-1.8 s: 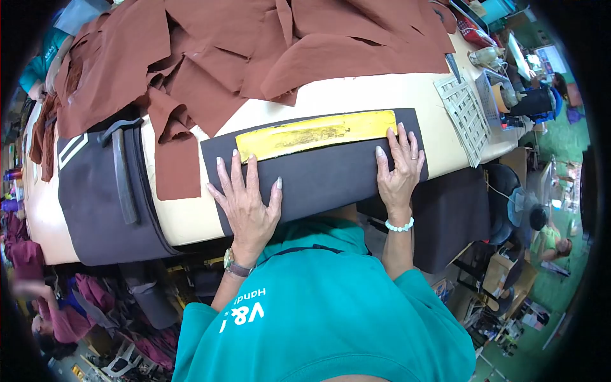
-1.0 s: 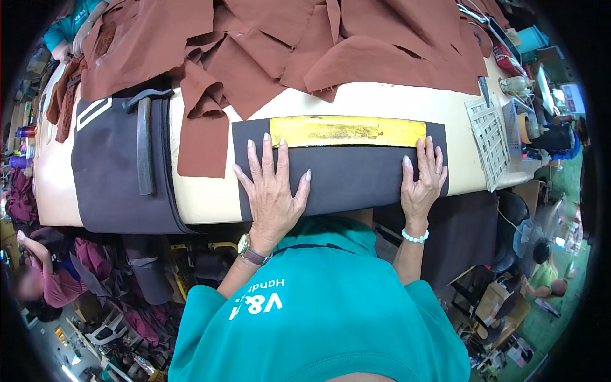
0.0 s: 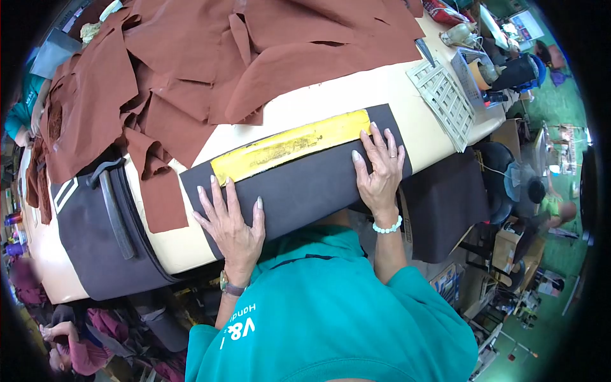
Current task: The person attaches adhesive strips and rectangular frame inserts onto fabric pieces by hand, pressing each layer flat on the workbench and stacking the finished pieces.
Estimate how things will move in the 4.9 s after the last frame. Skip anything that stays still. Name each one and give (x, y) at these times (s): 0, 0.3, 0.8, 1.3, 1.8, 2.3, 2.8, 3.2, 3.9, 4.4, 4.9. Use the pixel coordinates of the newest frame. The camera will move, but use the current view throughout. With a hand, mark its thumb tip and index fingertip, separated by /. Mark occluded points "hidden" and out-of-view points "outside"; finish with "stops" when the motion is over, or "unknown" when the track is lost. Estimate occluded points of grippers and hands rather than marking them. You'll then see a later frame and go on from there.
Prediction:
right hand: (355, 156)/(362, 132) (354, 156)/(362, 133) (354, 155)/(361, 132) (352, 155)/(361, 132) (352, 157)/(360, 133) (352, 157)/(361, 133) (352, 156)/(360, 131) (365, 134)/(367, 128) (416, 103)/(431, 96) (435, 81)/(442, 76) (433, 48)/(437, 53)

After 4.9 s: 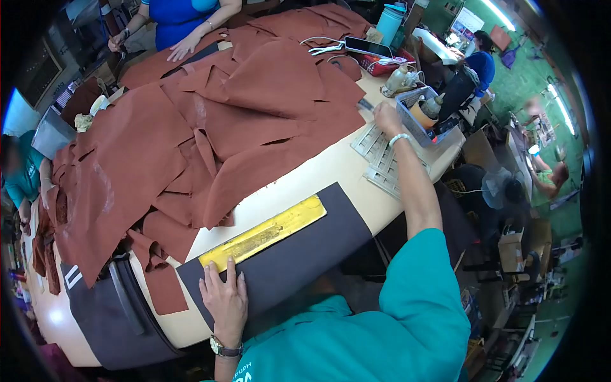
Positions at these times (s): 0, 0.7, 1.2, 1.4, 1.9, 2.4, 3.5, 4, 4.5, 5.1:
metal scissors: (369, 106) (441, 154) (453, 151) (451, 141) (455, 140) (455, 140) hidden hidden hidden hidden
white rectangular frame insert: hidden hidden hidden hidden hidden (382, 164) (317, 147) (279, 243) (264, 263) (264, 261)
left hand: (240, 277)/(228, 259) (240, 278)/(229, 258) (240, 277)/(229, 258) (240, 277)/(229, 259) (240, 277)/(229, 258) (240, 276)/(229, 259) (236, 272)/(229, 259) (212, 263)/(205, 242) (230, 276)/(204, 241) (234, 275)/(206, 240)
right hand: (374, 107)/(379, 110) (438, 200)/(437, 190) (452, 162)/(448, 161) (442, 144)/(437, 146) (389, 172)/(391, 168) (374, 174)/(378, 169) (356, 152)/(348, 143) (316, 230)/(312, 226) (297, 236)/(292, 220) (296, 235)/(294, 217)

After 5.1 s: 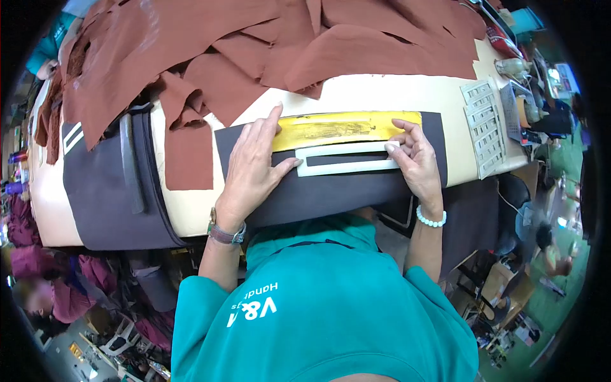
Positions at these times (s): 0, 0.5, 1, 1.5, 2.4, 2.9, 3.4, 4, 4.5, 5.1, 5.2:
yellow strip template: (346, 128) (346, 128) (346, 128) (346, 128) (346, 128) (341, 122) (449, 72) (455, 99) stops
dark grey fabric panel: (334, 183) (334, 183) (334, 183) (334, 183) (334, 183) (334, 183) (339, 180) (195, 277) (103, 224) (100, 191) (111, 184)
white rectangular frame insert: (348, 159) (352, 158) (352, 159) (353, 160) (353, 164) (353, 164) (353, 164) (140, 294) (63, 159) (84, 126) (82, 126)
left hand: (295, 163)/(279, 104) (294, 163)/(281, 105) (294, 162)/(285, 108) (293, 191)/(309, 165) (276, 196)/(301, 171) (268, 191)/(247, 162) (264, 187)/(241, 161) (99, 340)/(78, 338) (43, 196)/(32, 189) (91, 123)/(75, 122) (90, 124)/(75, 121)
right hand: (388, 145)/(392, 125) (398, 158)/(408, 142) (397, 160)/(405, 144) (285, 211)/(315, 151) (370, 191)/(375, 159) (344, 146)/(347, 113) (458, 109)/(482, 95) (331, 109)/(340, 70) (105, 104)/(113, 59) (113, 82)/(117, 49) (126, 97)/(128, 90)

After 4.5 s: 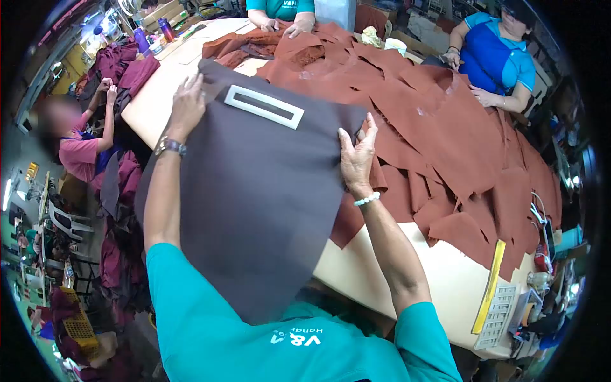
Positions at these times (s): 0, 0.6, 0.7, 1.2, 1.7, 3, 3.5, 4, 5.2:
dark grey fabric panel: (253, 186) (267, 163) (268, 166) stops
dark grey fabric panel: (456, 372) (456, 372) (456, 372) (456, 372) (456, 372) (456, 372) (456, 372) outside (467, 258)
white rectangular frame insert: (264, 107) (280, 105) (278, 103) stops
dark metal hammer: (305, 173) (305, 173) (305, 173) (327, 171) (314, 179) (303, 186) stops
left hand: (201, 92)/(200, 74) (288, 112)/(274, 92) (285, 110)/(273, 91) (294, 113)/(280, 93) (298, 116)/(284, 95) (283, 108)/(273, 86) (350, 175)/(348, 142) (404, 281)/(422, 260) (428, 274)/(427, 272)
right hand: (341, 130)/(368, 113) (349, 122)/(368, 106) (350, 143)/(355, 140) (327, 173)/(335, 146) (322, 172)/(320, 167) (480, 325)/(494, 326) outside outside (500, 323)/(510, 310)

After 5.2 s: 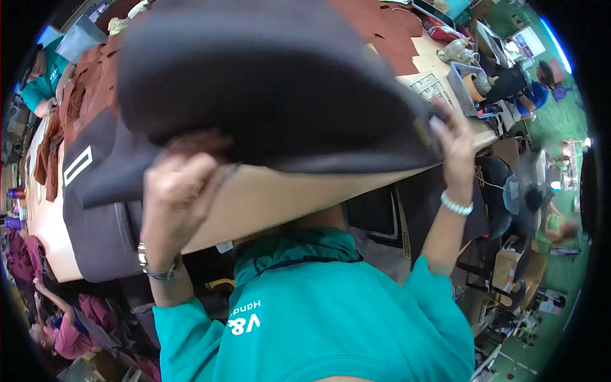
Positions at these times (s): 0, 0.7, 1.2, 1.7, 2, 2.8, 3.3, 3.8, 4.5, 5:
yellow strip template: (397, 95) (397, 95) (397, 95) (392, 88) (391, 84) (290, 166) (282, 161) (285, 158) (284, 153) (282, 152)
dark grey fabric panel: (277, 100) (273, 182) (292, 172) (297, 190) stops
left hand: (220, 171)/(213, 171) (305, 202)/(295, 170) (259, 256)/(257, 244) (311, 211)/(302, 176) (313, 216)/(302, 182) (276, 204)/(264, 179) (259, 207)/(229, 183) (248, 206)/(227, 186) (245, 202)/(227, 180) (247, 202)/(227, 179)
right hand: (433, 120)/(433, 97) (374, 171)/(386, 146) (362, 178)/(377, 159) (385, 80)/(398, 76) (393, 72)/(397, 68) (353, 171)/(358, 157) (358, 141)/(366, 119) (355, 156)/(356, 143) (352, 157)/(354, 140) (352, 156)/(353, 138)

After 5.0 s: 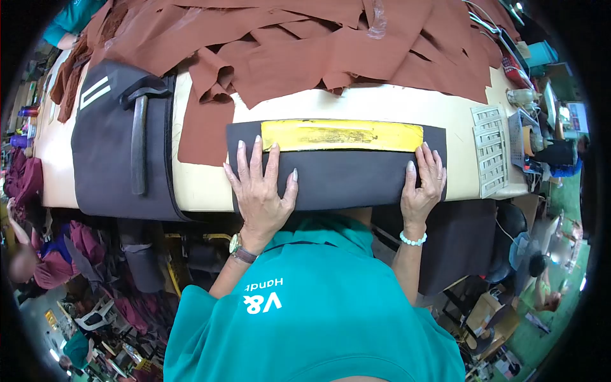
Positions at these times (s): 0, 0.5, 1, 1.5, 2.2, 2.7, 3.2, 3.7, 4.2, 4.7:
left hand: (290, 176)/(275, 145) (288, 175)/(275, 145) (289, 175)/(278, 145) (289, 174)/(278, 144) (291, 176)/(276, 146) (286, 172)/(278, 144) (286, 173)/(277, 144) (296, 163)/(299, 138) (301, 161)/(309, 134) (305, 163)/(309, 134)

